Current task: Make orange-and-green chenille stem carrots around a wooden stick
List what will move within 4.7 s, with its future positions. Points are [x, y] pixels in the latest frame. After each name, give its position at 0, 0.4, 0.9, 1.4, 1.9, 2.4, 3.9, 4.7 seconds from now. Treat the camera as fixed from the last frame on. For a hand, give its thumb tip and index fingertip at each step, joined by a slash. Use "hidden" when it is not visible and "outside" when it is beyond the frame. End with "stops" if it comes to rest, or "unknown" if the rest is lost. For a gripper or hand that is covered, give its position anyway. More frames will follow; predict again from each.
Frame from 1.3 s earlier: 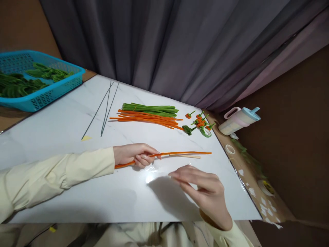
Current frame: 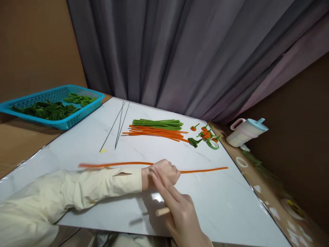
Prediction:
long orange chenille stem: hidden [163, 156] [170, 150] [177, 148] [179, 149] [181, 153] [179, 168] [179, 171]
wooden stick: [170, 210] [166, 207] [150, 211] [157, 193] [171, 186] [197, 191] [188, 199] [192, 199]
right hand: [173, 206]/[156, 175] [166, 202]/[142, 175] [150, 214]/[125, 179] [154, 184]/[144, 172] [174, 186]/[169, 177] [197, 168]/[185, 170] [179, 166]/[166, 168] [182, 167]/[170, 176]

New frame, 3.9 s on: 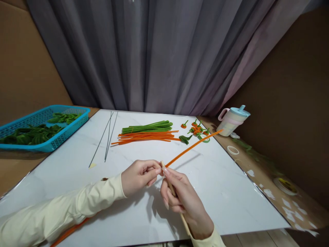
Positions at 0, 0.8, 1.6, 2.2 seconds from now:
left hand: [164, 169]/[160, 178] [161, 173]/[163, 181] [160, 177]/[166, 178] [160, 178]/[163, 186]
right hand: [164, 166]/[152, 171] [165, 167]/[156, 178] [168, 168]/[173, 200] [164, 172]/[150, 175]

